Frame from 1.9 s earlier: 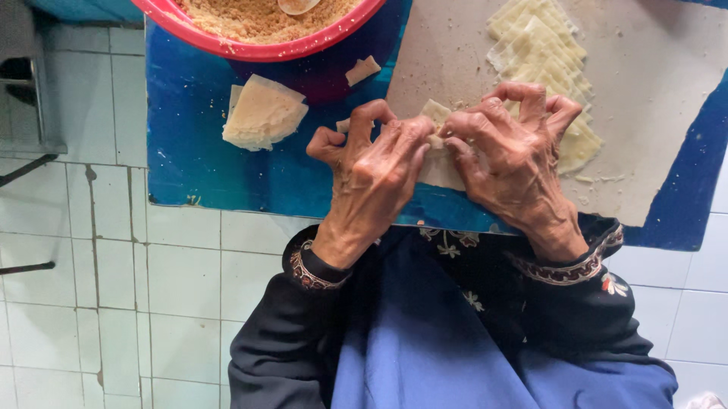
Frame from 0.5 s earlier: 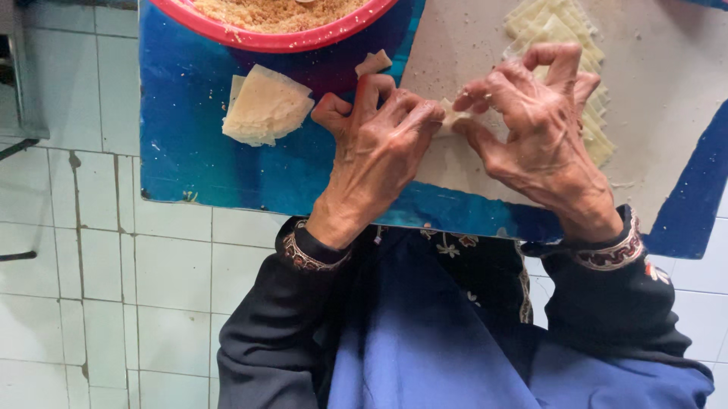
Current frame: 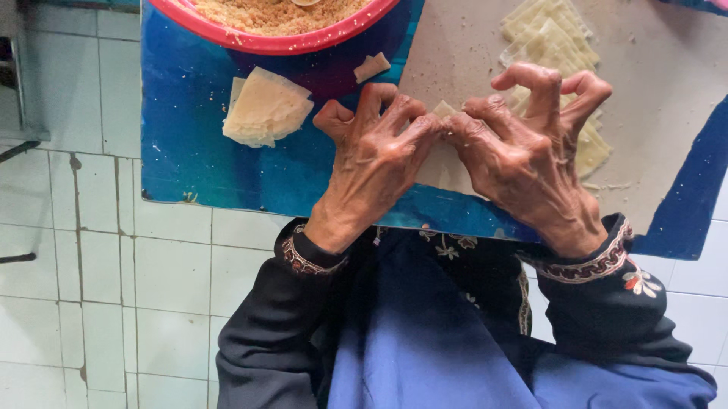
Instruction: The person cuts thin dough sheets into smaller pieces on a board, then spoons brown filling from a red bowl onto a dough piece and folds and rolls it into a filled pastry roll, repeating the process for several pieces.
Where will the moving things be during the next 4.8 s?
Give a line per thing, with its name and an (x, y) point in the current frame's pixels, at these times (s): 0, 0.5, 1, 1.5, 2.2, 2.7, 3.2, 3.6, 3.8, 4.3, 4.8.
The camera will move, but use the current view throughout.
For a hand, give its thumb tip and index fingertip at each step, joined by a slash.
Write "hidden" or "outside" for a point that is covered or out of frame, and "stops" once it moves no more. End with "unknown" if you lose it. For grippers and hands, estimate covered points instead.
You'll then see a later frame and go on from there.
thin dough wrapper / pastry roll: (445, 118) (444, 116) (448, 116) (447, 111) (450, 105) (445, 79) (374, 88) (360, 87) stops
thin dough wrapper / pastry roll: (590, 150) (590, 150) (590, 150) (590, 150) (590, 150) (590, 150) (590, 150) (590, 150) (590, 150) (560, 160) (572, 143)
left hand: (429, 138)/(437, 121) (427, 142)/(438, 112) (415, 132)/(434, 108) (412, 123)/(430, 105) (429, 125)/(426, 86) (373, 123)/(365, 80) (379, 105)/(339, 61) (362, 105)/(335, 75) (372, 120)/(347, 94) (490, 179)/(533, 143) (489, 178)/(528, 142)
right hand: (455, 135)/(452, 123) (454, 129)/(458, 118) (456, 127)/(458, 119) (463, 121)/(461, 116) (473, 117)/(459, 105) (474, 111)/(472, 81) (413, 92)/(394, 73) (573, 144)/(568, 120) (577, 172)/(580, 160) (545, 174)/(555, 167) (588, 145)/(595, 138)

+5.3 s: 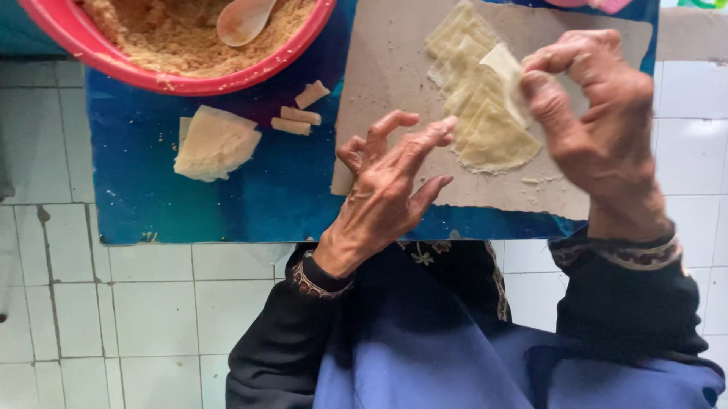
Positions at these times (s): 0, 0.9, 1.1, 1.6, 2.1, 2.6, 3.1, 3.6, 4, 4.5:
white plastic spoon: (257, 8) outside outside outside outside outside outside (447, 61) (440, 141) (433, 155)
thin dough wrapper / pastry roll: (508, 82) (390, 160) stops
left hand: (444, 180)/(449, 118) (391, 174)/(387, 169) (395, 178)/(390, 168) (402, 178)/(395, 168) (399, 182)/(396, 168) (391, 179)/(390, 171) (394, 176)/(394, 171) (386, 182)/(390, 176) (373, 185)/(372, 156) (370, 179)/(370, 173)
right hand: (524, 85)/(528, 77) outside outside outside outside outside outside (469, 45)/(463, 46) (447, 141)/(452, 134) (457, 155)/(451, 147)

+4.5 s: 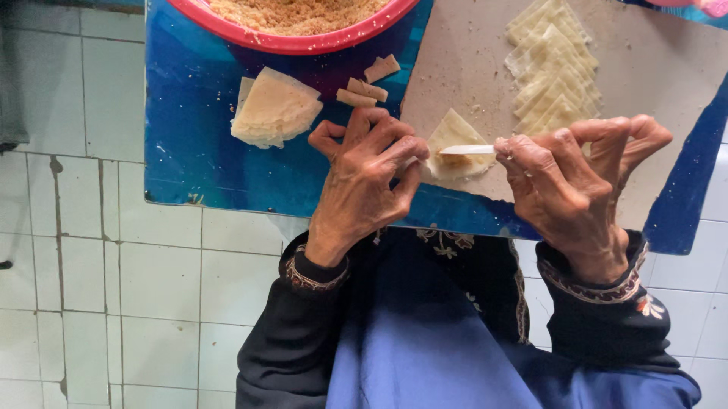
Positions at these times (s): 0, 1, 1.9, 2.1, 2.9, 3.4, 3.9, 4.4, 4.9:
white plastic spoon: (482, 149) (480, 160) (529, 45) outside outside stops
thin dough wrapper / pastry roll: (457, 148) (457, 148) (457, 148) (457, 148) (459, 148) (452, 143) (449, 142) (448, 137) (448, 133)
left hand: (416, 166)/(420, 160) (418, 166)/(422, 157) (427, 166)/(431, 157) (431, 164)/(432, 152) (435, 165)/(441, 145) (432, 174)/(438, 158) (432, 173)/(436, 160) (437, 174)/(435, 152) (434, 153)/(434, 141)
right hand: (508, 153)/(505, 143) (502, 164)/(503, 159) (568, 69)/(556, 59) outside (493, 161)/(505, 152) (474, 167)/(472, 152) (468, 164)/(457, 150) (460, 160)/(454, 145) (456, 156)/(453, 144)

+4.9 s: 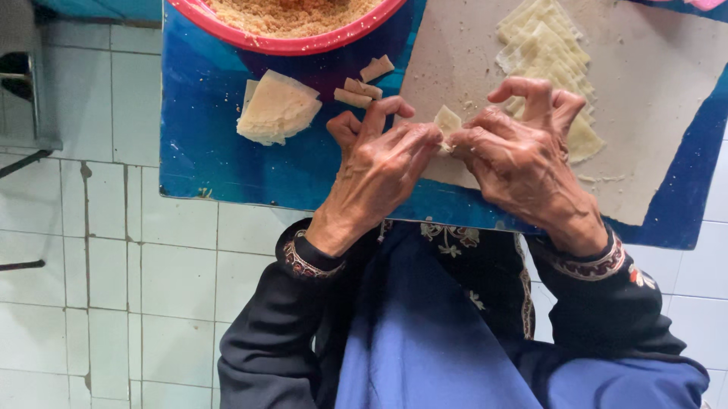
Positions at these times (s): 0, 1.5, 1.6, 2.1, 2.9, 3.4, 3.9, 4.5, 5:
thin dough wrapper / pastry roll: (447, 130) (445, 124) (448, 123) (447, 121) (445, 106) (455, 83) (435, 72) (379, 77) (379, 77)
left hand: (435, 150)/(434, 138) (436, 145)/(435, 130) (437, 145)/(436, 129) (419, 141)/(435, 123) (420, 130)/(430, 84) (388, 106)/(391, 66) (368, 95)/(355, 60) (378, 96)/(362, 65) (405, 102)/(379, 61)
right hand: (458, 153)/(454, 141) (456, 146)/(459, 133) (458, 149)/(458, 135) (458, 136)/(461, 131) (458, 132)/(465, 101) (476, 110)/(468, 73) (446, 84)/(441, 72) (434, 190)/(438, 152) (425, 194)/(439, 159)

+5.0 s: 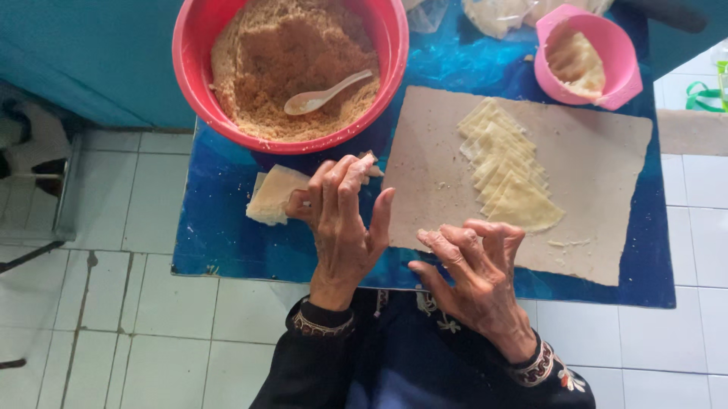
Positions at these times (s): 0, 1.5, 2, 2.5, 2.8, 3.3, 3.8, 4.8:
white plastic spoon: (326, 94) (326, 94) (326, 94) (326, 94) (326, 94) (326, 94) (345, 93) (376, 67)
thin dough wrapper / pastry roll: (524, 206) (512, 210) (512, 204) (575, 143) (441, 182) (430, 214) stops
left hand: (388, 187)/(365, 158) (464, 234)/(490, 198) (465, 234)/(490, 200) (472, 233)/(491, 194) (434, 233)/(427, 185) (410, 228)/(418, 210) (435, 241)/(429, 232) (429, 240)/(423, 214)
right hand: (414, 265)/(422, 233) (513, 229)/(520, 221) (523, 223)/(531, 213) (587, 132)/(585, 131) (468, 188)/(474, 182) (442, 149)/(447, 139) (364, 90)/(362, 82) (403, 49)/(396, 50)

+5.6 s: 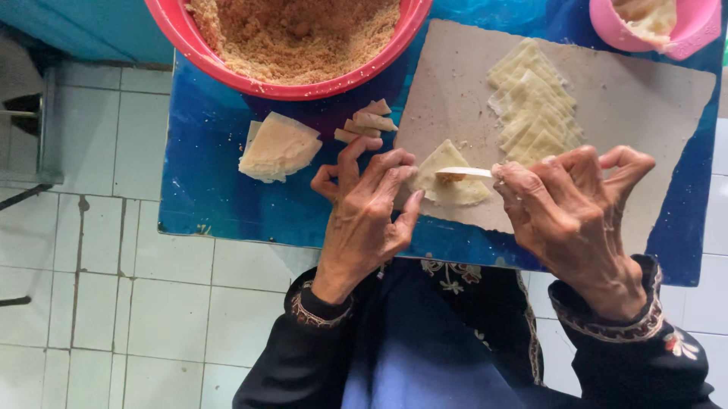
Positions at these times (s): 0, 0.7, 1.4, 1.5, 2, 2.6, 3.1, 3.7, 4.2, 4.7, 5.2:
white plastic spoon: (479, 173) (488, 177) (484, 57) (408, 30) (345, 34) stops
left hand: (419, 199)/(413, 174) (419, 189)/(412, 183) (428, 188)/(417, 183) (428, 189)/(414, 184) (430, 187)/(424, 184) (435, 189)/(429, 184) (434, 193)/(435, 182) (425, 195)/(436, 186) (439, 193)/(439, 178) (438, 178)/(445, 163) (439, 184)/(440, 174)
right hand: (504, 183)/(501, 172) (518, 189)/(513, 178) (527, 98)/(499, 73) (467, 71)/(429, 45) (499, 185)/(511, 177) (471, 192)/(472, 180) (465, 199)/(472, 177) (455, 208)/(457, 182) (461, 194)/(458, 178) (462, 188)/(462, 172) (460, 186)/(458, 174)

